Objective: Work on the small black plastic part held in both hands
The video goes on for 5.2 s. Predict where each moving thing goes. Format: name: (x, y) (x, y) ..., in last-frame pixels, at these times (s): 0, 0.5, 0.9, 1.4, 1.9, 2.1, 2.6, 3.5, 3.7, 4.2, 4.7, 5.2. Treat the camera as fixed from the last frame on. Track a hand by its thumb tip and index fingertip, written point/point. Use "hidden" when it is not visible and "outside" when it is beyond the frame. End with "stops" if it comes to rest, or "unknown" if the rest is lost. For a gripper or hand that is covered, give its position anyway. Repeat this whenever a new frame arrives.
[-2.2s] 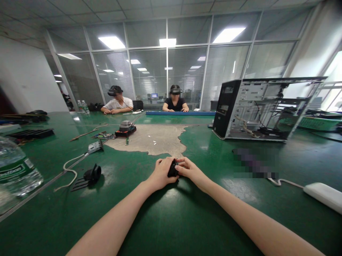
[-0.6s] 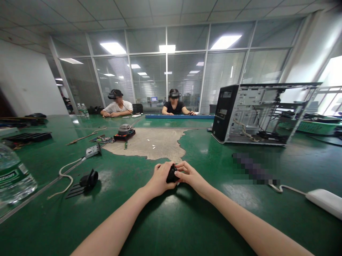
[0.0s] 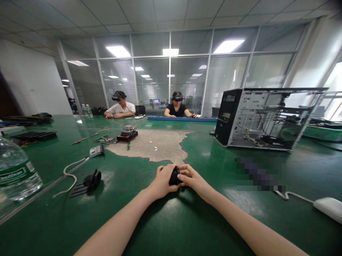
right hand: (179, 175)/(179, 170) (179, 174)/(180, 172) (180, 180)/(180, 171) (180, 181)/(180, 171) (179, 180)/(179, 171) (180, 175)/(180, 171) (180, 176)/(180, 172) (179, 181)/(180, 172) (180, 175)/(179, 171) (180, 179)/(180, 173) (180, 183)/(181, 173) (180, 184)/(180, 173)

